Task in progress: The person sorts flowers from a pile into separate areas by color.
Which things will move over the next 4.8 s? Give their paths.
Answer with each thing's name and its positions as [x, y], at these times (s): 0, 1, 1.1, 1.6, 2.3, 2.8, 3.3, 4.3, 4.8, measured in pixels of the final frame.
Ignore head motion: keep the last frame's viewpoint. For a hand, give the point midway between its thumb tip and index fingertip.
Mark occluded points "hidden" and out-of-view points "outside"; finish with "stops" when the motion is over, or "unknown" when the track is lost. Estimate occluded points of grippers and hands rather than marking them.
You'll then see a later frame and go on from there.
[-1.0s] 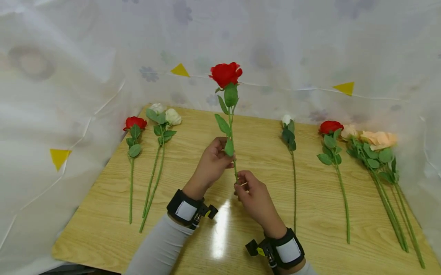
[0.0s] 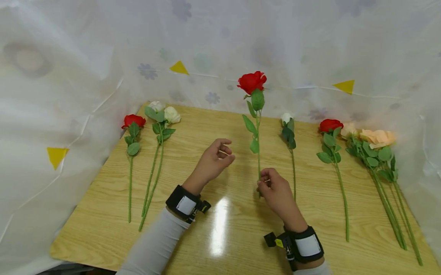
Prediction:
red rose: [258, 126] [351, 160] [347, 162] stops
long-stemmed white flower: [156, 151] [156, 151] [156, 151] [162, 145] [186, 154] [233, 148] [242, 142] [265, 145] [294, 170]
left hand: [233, 149] [166, 157] [164, 158] [161, 156] [186, 155] [232, 160] [243, 158] [229, 148] [178, 147]
right hand: [262, 179] [363, 206] [358, 207] [354, 205] [331, 195] [258, 192] [244, 193] [272, 190] [306, 197]

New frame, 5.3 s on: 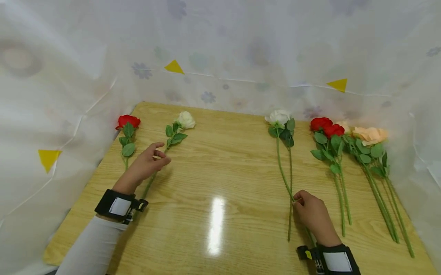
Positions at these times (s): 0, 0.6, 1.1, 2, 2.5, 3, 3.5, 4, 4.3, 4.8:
cream rose: [167, 148] [166, 151] [169, 147] [226, 132] [235, 134] [240, 137] [292, 142] [290, 153] [290, 153] [293, 155]
left hand: [169, 151] [164, 159] [167, 152] [229, 140] [238, 142] [243, 144] [193, 143] [131, 140] [129, 147] [132, 148]
right hand: [296, 201] [295, 199] [297, 197] [252, 180] [239, 183] [244, 181] [296, 176] [301, 186] stops

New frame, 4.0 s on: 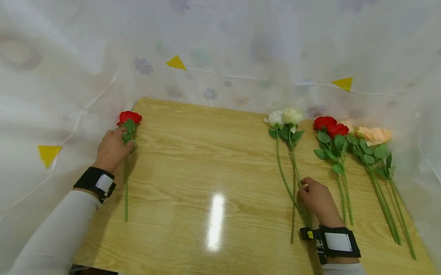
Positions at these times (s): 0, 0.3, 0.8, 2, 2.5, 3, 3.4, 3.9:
cream rose: [293, 153] [293, 153] [296, 155] [301, 160] stops
red rose: [128, 149] [128, 149] [129, 146] [144, 135] [166, 121] [212, 115] [240, 116] [245, 119]
left hand: [132, 137] [130, 143] [133, 145] [144, 145] [168, 129] [214, 127] [242, 129] [246, 133]
right hand: [302, 186] [299, 188] [301, 186] [306, 187] [307, 184] [263, 168] [240, 166] [247, 168]

